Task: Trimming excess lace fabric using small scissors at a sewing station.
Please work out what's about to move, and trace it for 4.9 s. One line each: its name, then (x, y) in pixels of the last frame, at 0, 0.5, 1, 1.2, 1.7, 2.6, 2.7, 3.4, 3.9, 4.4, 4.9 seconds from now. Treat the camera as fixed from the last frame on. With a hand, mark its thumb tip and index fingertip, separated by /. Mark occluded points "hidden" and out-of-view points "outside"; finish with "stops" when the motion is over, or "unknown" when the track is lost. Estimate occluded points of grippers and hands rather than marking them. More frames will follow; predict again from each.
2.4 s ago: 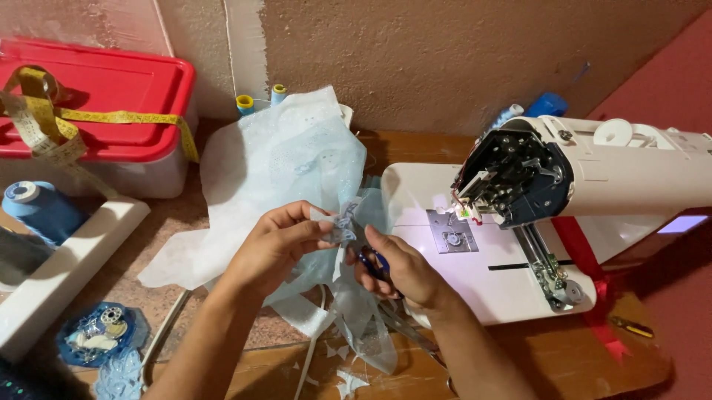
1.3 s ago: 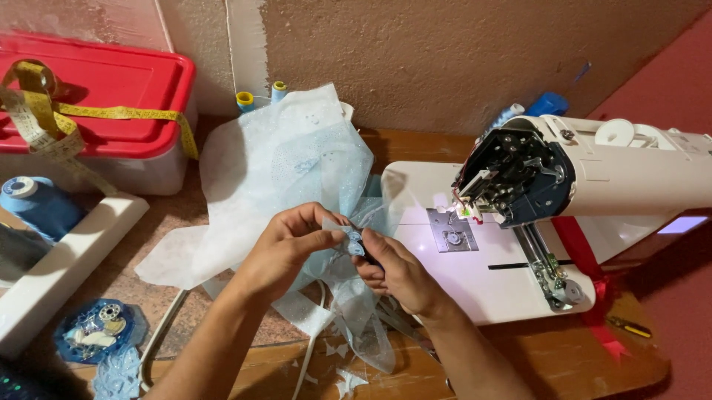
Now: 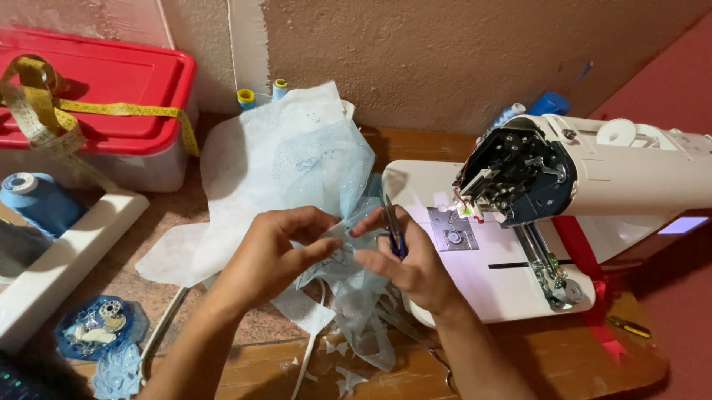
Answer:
blue-handled thread snips: (394, 229) (412, 224) (367, 244) (365, 241) (365, 242) (365, 241) (365, 241) (358, 243) (359, 245) stops
small light blue lace applique: (344, 239) (367, 224) (347, 224) (348, 224) (350, 224) (350, 223) (350, 223) (345, 228) (346, 228) (346, 231) (349, 233)
left hand: (337, 247)/(342, 236) (360, 239)/(357, 228) (348, 223)/(343, 225) (347, 228)/(344, 227) (352, 226)/(347, 225) (349, 223)/(345, 224) (349, 224)/(344, 224) (345, 229)/(339, 230) (345, 231)/(340, 229) (349, 238)/(344, 234) (349, 240)/(345, 236)
right hand: (353, 262)/(363, 226) (374, 240)/(390, 222) (379, 227)/(352, 261) (376, 228)/(353, 264) (375, 224)/(362, 267) (372, 222)/(360, 264) (373, 221)/(362, 264) (368, 224)/(356, 264) (369, 231)/(357, 268) stops

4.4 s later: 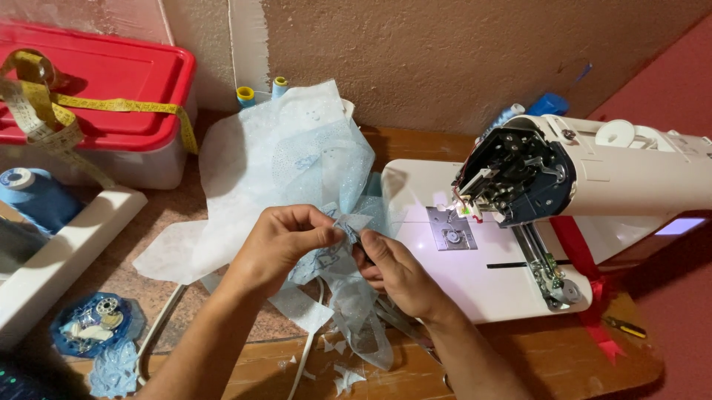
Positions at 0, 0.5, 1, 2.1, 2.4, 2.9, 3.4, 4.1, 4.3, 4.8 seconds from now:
right hand: (368, 226)/(356, 266) (366, 226)/(355, 269) (367, 225)/(355, 268) (369, 221)/(363, 263) (370, 218)/(368, 260) (372, 212)/(371, 255) (373, 212)/(367, 254) (379, 220)/(365, 258) (373, 213)/(367, 265) (372, 212)/(372, 265)

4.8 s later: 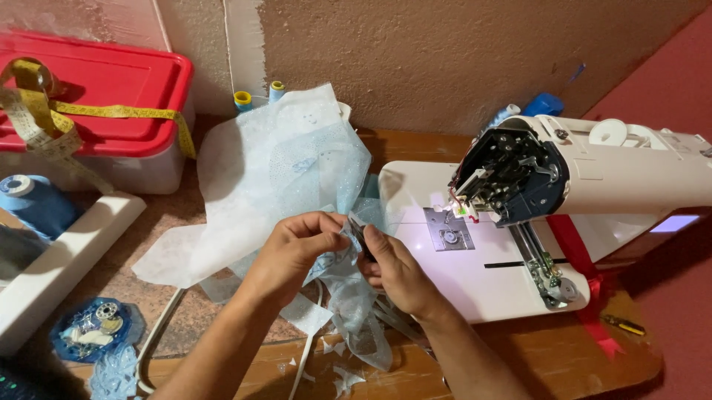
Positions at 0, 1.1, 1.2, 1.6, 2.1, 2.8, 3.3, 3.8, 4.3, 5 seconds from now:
blue-handled thread snips: (362, 240) (388, 228) (395, 226) (392, 226) (376, 237) (361, 237) (360, 236) (357, 239) stops
small light blue lace applique: (348, 233) (345, 236) (346, 241) (347, 245) (335, 218) stops
left hand: (349, 241)/(346, 242) (344, 244)/(341, 245) (346, 253)/(343, 253) (345, 250)/(344, 247) (337, 224)/(339, 228) (350, 230)/(345, 228) (353, 229)/(344, 232) (339, 223)/(339, 223) (337, 227)/(337, 227) (333, 225)/(336, 227)
right hand: (367, 214)/(368, 267) (399, 212)/(374, 242) (405, 211)/(375, 229) (361, 247)/(371, 230) (388, 216)/(358, 240) (370, 223)/(351, 254) (370, 224)/(352, 254) (365, 225)/(351, 259) (367, 226)/(352, 262) (367, 234)/(358, 267)

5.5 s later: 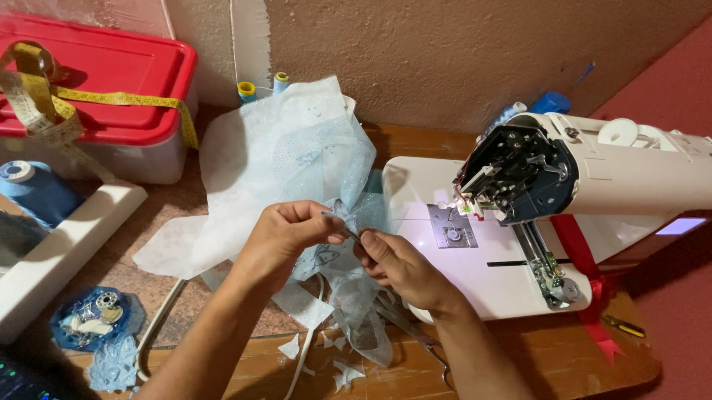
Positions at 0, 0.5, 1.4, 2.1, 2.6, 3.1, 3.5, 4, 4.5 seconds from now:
blue-handled thread snips: (354, 236) (354, 236) (358, 250) (355, 250) (355, 247) (353, 251) stops
small light blue lace applique: (342, 214) (341, 215) (339, 232) (338, 231) (338, 230) (337, 234) stops
left hand: (342, 221)/(341, 225) (346, 224)/(343, 227) (343, 241)/(338, 240) (342, 241)/(339, 238) (342, 236)/(337, 236) (342, 239)/(338, 238) (340, 246)/(337, 243) stops
right hand: (371, 231)/(361, 265) (367, 230)/(359, 264) (371, 237)/(371, 276) (366, 241)/(368, 277) (368, 243)/(371, 274) (368, 245)/(370, 278) stops

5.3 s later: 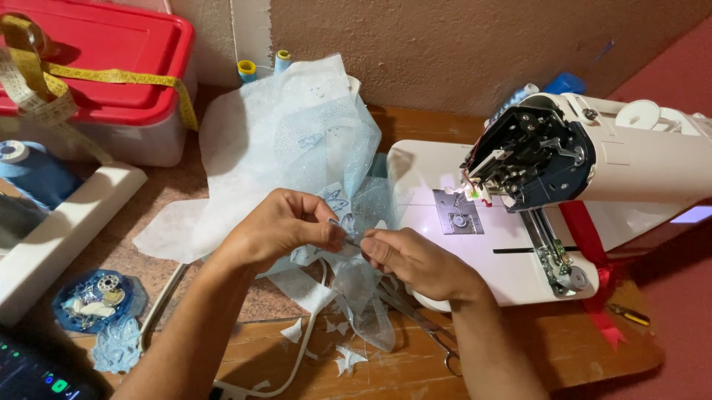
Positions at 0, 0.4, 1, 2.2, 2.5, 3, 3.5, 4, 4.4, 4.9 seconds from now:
blue-handled thread snips: (353, 242) (352, 242) (352, 241) (372, 210) (372, 207) (412, 201) (414, 198) (409, 196) (425, 192) (387, 216)
small light blue lace applique: (339, 226) (339, 226) (339, 224) (353, 194) (355, 195) (362, 199) (359, 202) (361, 211) (373, 197) (355, 206)
left hand: (345, 237)/(342, 231) (345, 237)/(342, 233) (344, 234)/(343, 229) (361, 199)/(358, 200) (359, 201)/(356, 202) (364, 209)/(361, 213) (355, 206)/(360, 214) (354, 216)/(357, 221) (360, 225)/(363, 206) (354, 203)/(352, 201)
right hand: (369, 237)/(372, 271) (368, 238)/(371, 273) (368, 237)/(371, 270) (389, 203)/(362, 227) (387, 203)/(364, 228) (374, 212)/(393, 199) (374, 213)/(393, 194) (371, 218)/(388, 195) (384, 202)/(404, 188) (389, 215)/(372, 233)

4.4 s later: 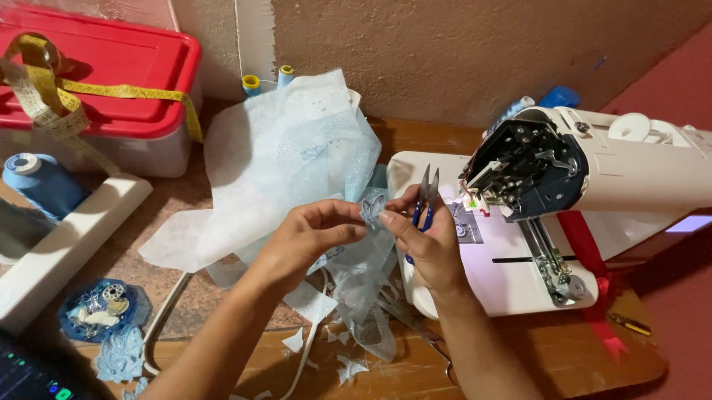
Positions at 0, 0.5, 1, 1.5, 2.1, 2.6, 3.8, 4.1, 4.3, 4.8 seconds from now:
blue-handled thread snips: (425, 202) (388, 226) (386, 225) (385, 225) (386, 225) (386, 224) (415, 207) (413, 200) (391, 215) (388, 225)
small light blue lace applique: (374, 208) (357, 216) (353, 216) (354, 217) (354, 218) (357, 216) (365, 224) (364, 212) stops
left hand: (361, 235)/(365, 216) (356, 214)/(354, 211) (352, 212)/(356, 211) (349, 213)/(357, 211) (349, 216)/(356, 212) (361, 226)/(361, 221) (365, 239)/(364, 233) (359, 222)/(360, 226) stops
right hand: (385, 212)/(404, 198) (390, 225)/(373, 243) (375, 229)/(377, 246) (374, 230)/(376, 247) (374, 229)/(374, 245) (376, 227)/(376, 245) (384, 216)/(392, 199) (416, 199)/(398, 197) (396, 221)/(384, 217) (381, 227)/(388, 230)

